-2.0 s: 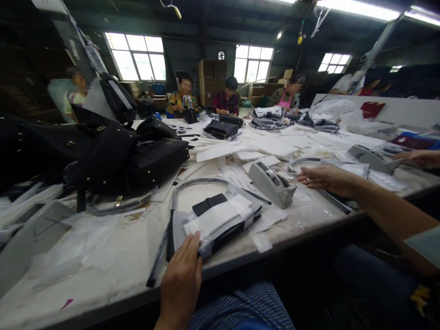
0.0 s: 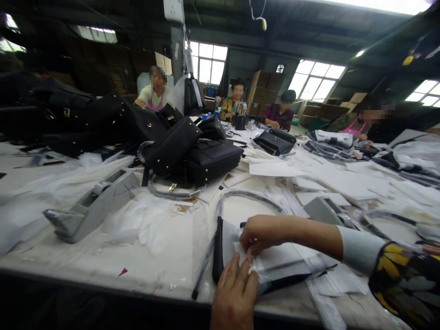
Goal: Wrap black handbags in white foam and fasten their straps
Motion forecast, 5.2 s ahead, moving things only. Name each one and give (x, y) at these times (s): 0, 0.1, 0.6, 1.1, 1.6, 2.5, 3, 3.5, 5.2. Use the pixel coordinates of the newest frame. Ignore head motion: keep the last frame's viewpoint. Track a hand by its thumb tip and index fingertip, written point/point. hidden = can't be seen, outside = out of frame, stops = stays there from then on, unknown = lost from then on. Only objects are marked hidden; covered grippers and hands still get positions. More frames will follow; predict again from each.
foam-wrapped black handbag: (272, 261) (269, 258) (270, 259) (271, 258) (273, 259) (270, 253) stops
left hand: (248, 284)/(257, 275) (249, 283)/(257, 274) (254, 274)/(254, 274) (251, 273)/(255, 269) (250, 284)/(257, 275) (254, 285)/(260, 280) stops
right hand: (251, 260)/(249, 256) (251, 260)/(250, 257) (257, 267)/(259, 261) (250, 261)/(251, 254) (245, 258)/(250, 249) (240, 239)/(243, 226) (246, 220)/(241, 218) (246, 225)/(247, 224) (237, 227)/(229, 219)

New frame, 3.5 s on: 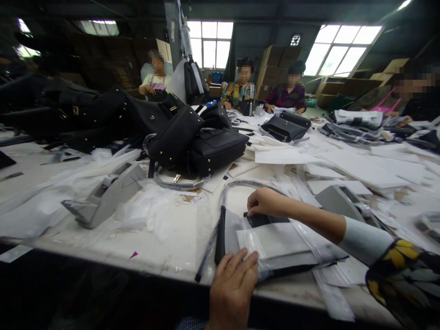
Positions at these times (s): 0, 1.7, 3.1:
left hand: (253, 273)/(261, 269) (253, 274)/(261, 269) (234, 265)/(239, 251)
right hand: (249, 214)/(251, 214) (239, 216)/(232, 209) (257, 213)/(252, 205)

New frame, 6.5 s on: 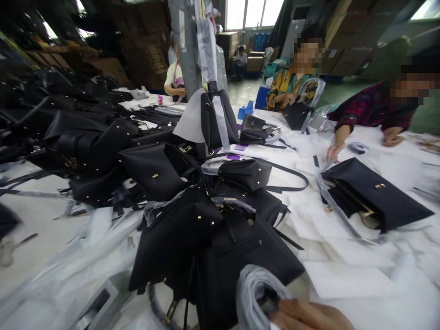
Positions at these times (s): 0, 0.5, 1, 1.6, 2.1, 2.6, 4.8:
coiled strap in plastic wrap: hidden (125, 269) (145, 233) (232, 167) (179, 247) (195, 241) outside
black handbag with gold studs: (175, 238) (179, 231) (184, 228) (314, 144) (281, 132) (281, 132) hidden
black handbag with gold studs: (247, 261) (238, 263) (239, 253) (375, 205) (313, 171) stops
black handbag with gold clasp: (265, 209) (265, 209) (265, 209) (265, 209) (265, 209) (245, 209) (352, 319)
black handbag with wrapped handle: hidden hidden hidden (210, 290) (210, 290) (205, 238) (277, 302)

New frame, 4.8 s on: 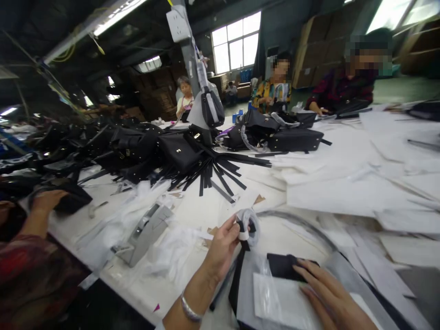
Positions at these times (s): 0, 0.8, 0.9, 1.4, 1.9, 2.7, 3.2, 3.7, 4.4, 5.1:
foam-wrapped black handbag: (292, 298) (294, 295) (294, 291) (299, 320) (276, 274) hidden outside outside hidden hidden
coiled strap in plastic wrap: (246, 226) (225, 267) (230, 268) (200, 284) (201, 254) outside outside outside hidden hidden
left hand: (239, 225)/(242, 214) (236, 280)/(223, 242) (242, 285)/(229, 244) (212, 294)/(196, 254) (203, 257)/(200, 221) outside/(239, 259) outside/(299, 265) outside/(319, 291) unknown
right hand: (308, 297)/(296, 272) (381, 323)/(397, 299) (372, 310)/(384, 294) outside (354, 304)/(354, 265) unknown

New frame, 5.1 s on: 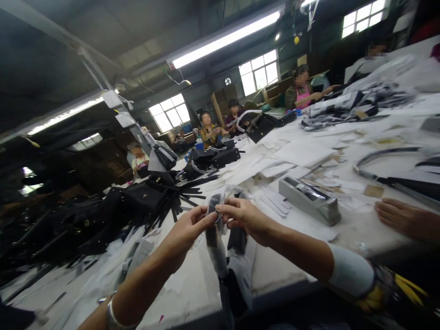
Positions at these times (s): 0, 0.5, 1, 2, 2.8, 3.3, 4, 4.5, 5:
foam-wrapped black handbag: (235, 259) (223, 244) (220, 242) (215, 257) (212, 262) (213, 257) (217, 260) (224, 265) (232, 249)
coiled strap in plastic wrap: (216, 209) (209, 203) (210, 206) (213, 205) (213, 203) (216, 203) (218, 201) (219, 200) (221, 198)
small paper strip: hidden hidden hidden (219, 213) (199, 205) (217, 213) (212, 211) (213, 217) (215, 211)
left hand: (218, 213)/(223, 209) (207, 203)/(207, 201) (211, 210)/(212, 207) (213, 214)/(219, 203) (212, 211)/(185, 193) (214, 213)/(212, 201) (214, 215)/(217, 209) (213, 222)/(211, 205) (223, 230)/(210, 204)
right hand: (215, 207)/(216, 213) (273, 206)/(275, 205) unknown

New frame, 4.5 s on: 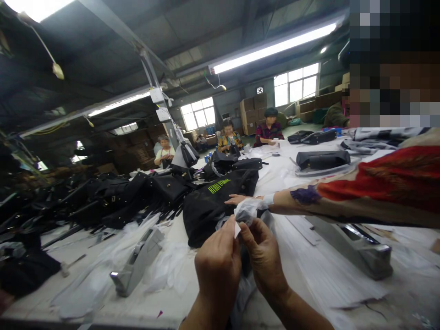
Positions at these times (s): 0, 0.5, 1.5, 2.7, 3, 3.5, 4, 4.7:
foam-wrapped black handbag: (244, 286) (257, 271) (247, 259) (245, 261) (243, 276) (243, 276) (243, 267) hidden
coiled strap in plastic wrap: (246, 212) (249, 210) (239, 220) (243, 219) (252, 219) (252, 222) (246, 218) (240, 218)
small paper strip: (237, 228) (241, 223) (237, 226) (240, 226) (246, 228) (246, 231) (240, 227) (240, 231)
left hand: (236, 234)/(236, 215) (246, 245)/(237, 214) (240, 228)/(232, 218) (242, 228)/(236, 219) (248, 231)/(243, 222) (246, 233)/(246, 228) (241, 228)/(237, 223) (246, 248)/(235, 228)
right hand: (240, 224)/(239, 221) (244, 230)/(240, 218) (358, 230)/(361, 236) (338, 255)/(335, 256) (257, 238)/(258, 245) (250, 233)/(255, 250) (255, 233)/(261, 208) (241, 225)/(254, 199)

